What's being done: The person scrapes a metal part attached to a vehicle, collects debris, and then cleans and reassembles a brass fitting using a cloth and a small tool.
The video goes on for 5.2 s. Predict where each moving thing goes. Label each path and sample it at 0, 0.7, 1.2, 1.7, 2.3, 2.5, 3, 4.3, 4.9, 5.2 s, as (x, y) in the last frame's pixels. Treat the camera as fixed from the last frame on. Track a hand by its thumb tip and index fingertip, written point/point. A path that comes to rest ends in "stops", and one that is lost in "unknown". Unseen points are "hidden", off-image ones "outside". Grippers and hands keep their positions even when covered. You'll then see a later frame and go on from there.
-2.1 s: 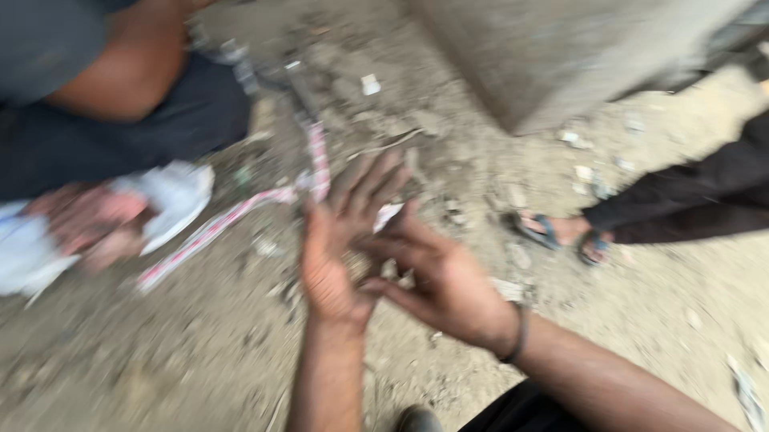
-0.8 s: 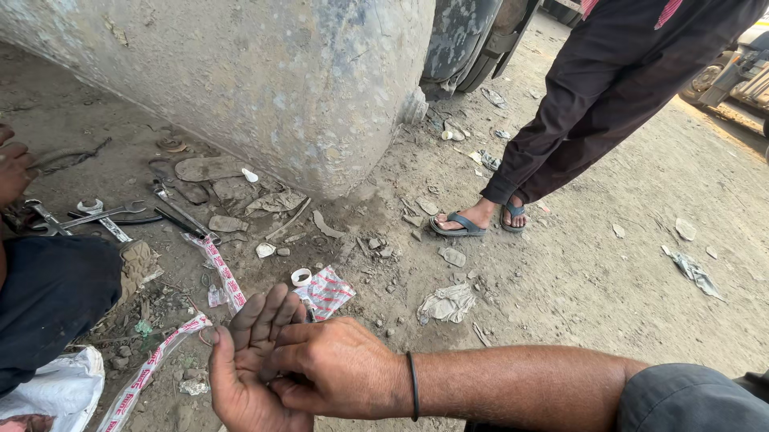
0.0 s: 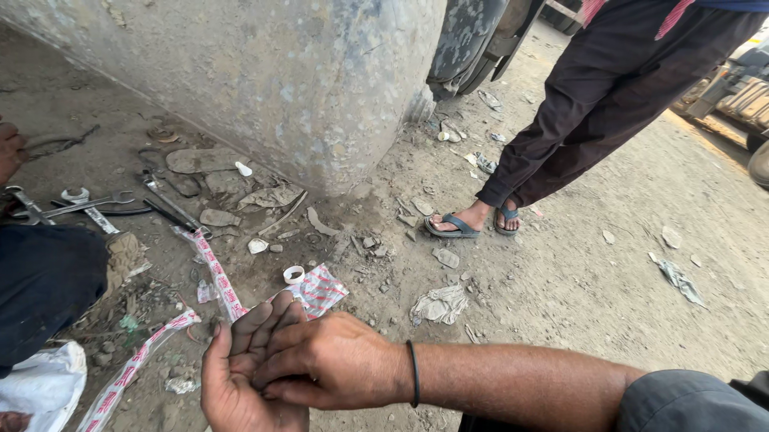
pink cloth rag: (12, 422) (12, 422) (12, 422) outside (205, 355) (176, 389) (289, 397) (320, 395) (338, 376) (341, 368)
left hand: (216, 333)/(265, 314) (254, 299)/(272, 280) (34, 400)/outside outside (82, 285)/(57, 280) (113, 268)/(129, 270) (340, 337)/(336, 351) (348, 343)/(352, 339) (345, 327)/(372, 322) (354, 333)/(357, 325)
right hand: (283, 401)/(268, 386) (306, 356)/(292, 337) (281, 345)/(273, 339) (291, 330)/(283, 322) (312, 364)/(297, 344) (334, 340)/(318, 320) (442, 367)/(433, 347) (356, 387)/(347, 351) (358, 372)/(338, 339) (361, 371)/(351, 350)

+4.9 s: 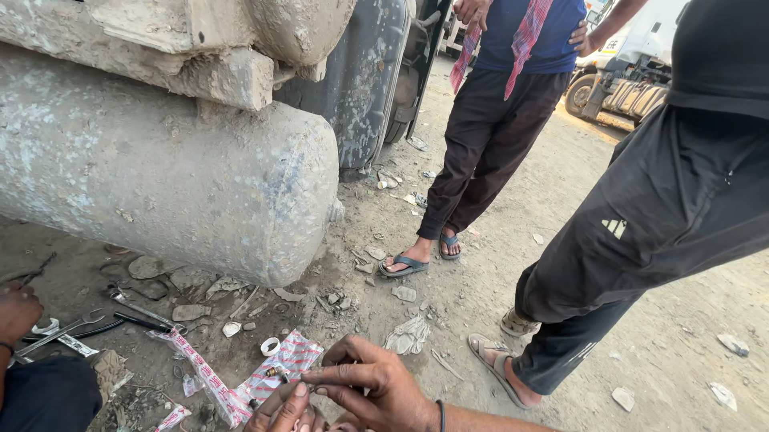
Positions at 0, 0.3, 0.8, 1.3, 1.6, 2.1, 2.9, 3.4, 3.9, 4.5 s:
pink cloth rag: (327, 425) (327, 419) outside (333, 420) (345, 400) outside outside outside outside outside
left hand: (315, 371)/(334, 362) (323, 373)/(325, 368) (307, 378)/(316, 386) (292, 347)/(305, 359) (302, 334)/(318, 344) (280, 423)/(291, 431) outside outside outside outside/(322, 429)
right hand: (326, 395)/(308, 377) (330, 396)/(321, 384) (331, 386)/(321, 371) (308, 364)/(300, 351) (298, 351)/(287, 338) (294, 422)/(283, 411) (362, 405)/(355, 402) outside outside outside

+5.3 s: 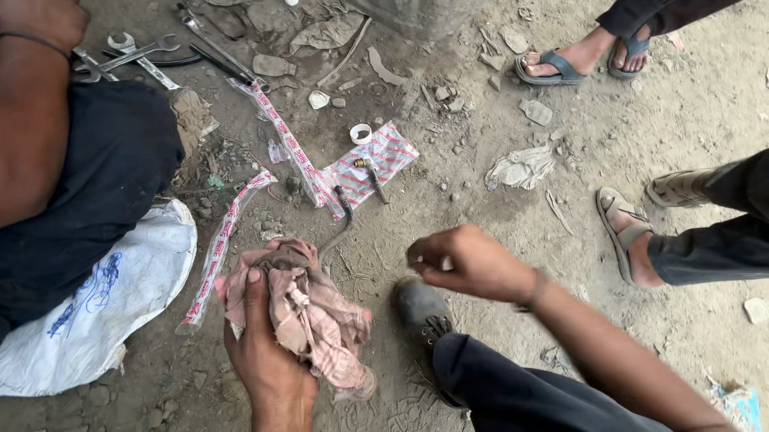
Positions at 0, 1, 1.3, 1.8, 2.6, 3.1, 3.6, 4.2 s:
pink cloth rag: (306, 312) (312, 301) (318, 303) (320, 298) stops
left hand: (258, 278)/(258, 259) (278, 275)/(274, 254) (286, 283)/(284, 266) (297, 279)/(290, 258) (320, 290)/(305, 264) (304, 289)/(295, 266) (302, 285)/(286, 265) (303, 283)/(282, 258)
right hand: (430, 279)/(421, 269) (436, 287)/(427, 281) (410, 288)/(402, 281) (403, 293)/(397, 285) (481, 296)/(468, 285) (442, 332)/(443, 315) (417, 324)/(405, 317) (413, 338)/(398, 329)

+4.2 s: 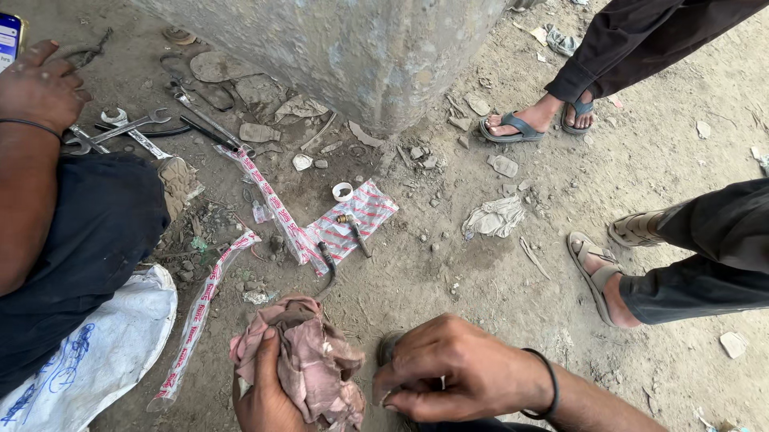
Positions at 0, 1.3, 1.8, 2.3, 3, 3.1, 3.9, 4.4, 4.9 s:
pink cloth rag: (308, 360) (309, 364) (310, 366) (314, 352) (270, 339) (371, 347) outside (376, 429) (352, 401)
short black hose piece: (359, 240) (359, 240) (359, 240) (359, 240) (359, 240) (359, 240) (359, 240) (352, 233) (342, 231)
brass elbow fitting: (345, 220) (345, 220) (345, 220) (345, 220) (345, 220) (345, 220) (345, 220) (339, 217) (303, 224)
left hand: (287, 348)/(266, 323) (268, 340)/(263, 319) (270, 339)/(265, 320) (273, 333)/(269, 313) (264, 345)/(266, 301) (363, 349)/(339, 315) (404, 422)/(401, 398) (384, 382)/(377, 386) (334, 368)/(347, 357)
right hand: (398, 404)/(384, 395) outside outside/(401, 426) (434, 419)/(345, 310) (367, 354)/(332, 322) (368, 380)/(337, 360) (351, 249)/(345, 242) (337, 248)/(356, 243) (347, 240)/(346, 228)

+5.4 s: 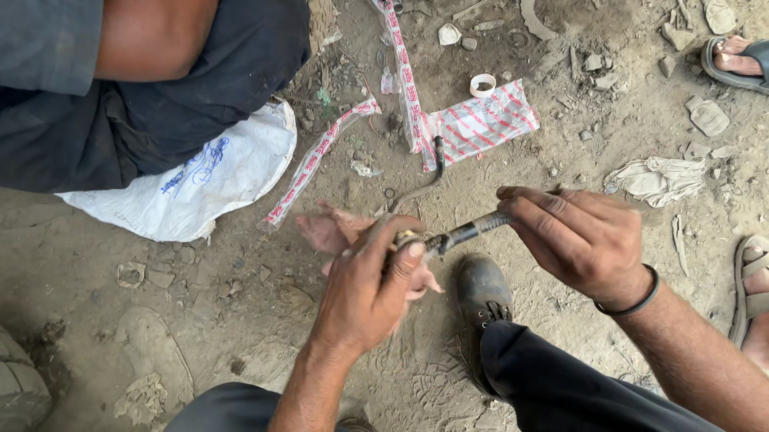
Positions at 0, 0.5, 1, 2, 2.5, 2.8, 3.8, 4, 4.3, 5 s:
pink cloth rag: (348, 240) (388, 286) (349, 252) (436, 295) (362, 264) (377, 263) (381, 277) (367, 269) (373, 317) (379, 334)
short black hose piece: (478, 226) (434, 256) (440, 281) (450, 280) (441, 295) (432, 266) (432, 281) (409, 283) (392, 283) (401, 301)
brass elbow fitting: (415, 241) (395, 261) (426, 297) (430, 303) (417, 312) (394, 298) (389, 323) (365, 310) (327, 291) (342, 305)
left hand: (420, 246)/(416, 221) (426, 288)/(411, 249) (421, 295)/(424, 278) (481, 342)/(468, 368) (429, 327)/(414, 327) (416, 322)/(407, 332) (431, 323)/(426, 341) (417, 306)/(403, 314) (375, 285)/(383, 290) (365, 286)/(383, 308)
right hand: (512, 218)/(517, 201) (460, 260)/(453, 235) (461, 263)/(460, 257) (413, 256)/(459, 239) (439, 287)/(447, 281) (441, 284)/(428, 250) (443, 246)/(436, 230) (435, 284)/(430, 262) (435, 289)/(426, 265) (419, 320)/(421, 303)

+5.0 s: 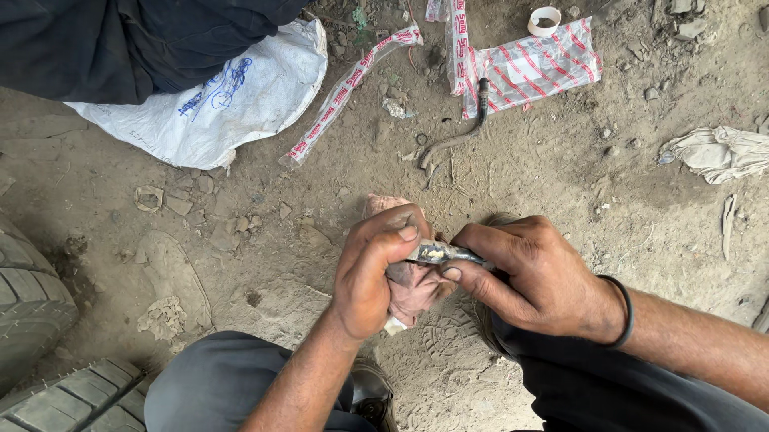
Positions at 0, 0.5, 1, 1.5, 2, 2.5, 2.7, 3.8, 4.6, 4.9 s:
pink cloth rag: (415, 286) (421, 297) (370, 222) (434, 302) (436, 304) (425, 266) (424, 275) (335, 225) (413, 281) (421, 282)
short black hose piece: (459, 254) (468, 258) (475, 255) (448, 260) (443, 273) (449, 217) (461, 220) (484, 115) stops
brass elbow fitting: (416, 252) (414, 256) (413, 254) (426, 255) (424, 258) (419, 203) (422, 214) (420, 222) (417, 202) (432, 215)
left hand: (404, 233)/(420, 259) (408, 237)/(428, 263) (438, 245)/(441, 243) (403, 250)/(414, 254) (395, 264)/(411, 259) (381, 202)/(417, 205) (385, 195)/(426, 203) (431, 236)/(416, 182) (414, 220)/(441, 190) (412, 225)/(453, 186)
right hand: (457, 275)/(459, 258) (459, 278)/(465, 262) (461, 279)/(460, 264) (437, 278)/(454, 241) (436, 282)/(434, 255) (446, 235)/(452, 210) (459, 239)/(468, 210) (471, 220)/(458, 181) (465, 232)/(459, 202) (467, 234)/(459, 203)

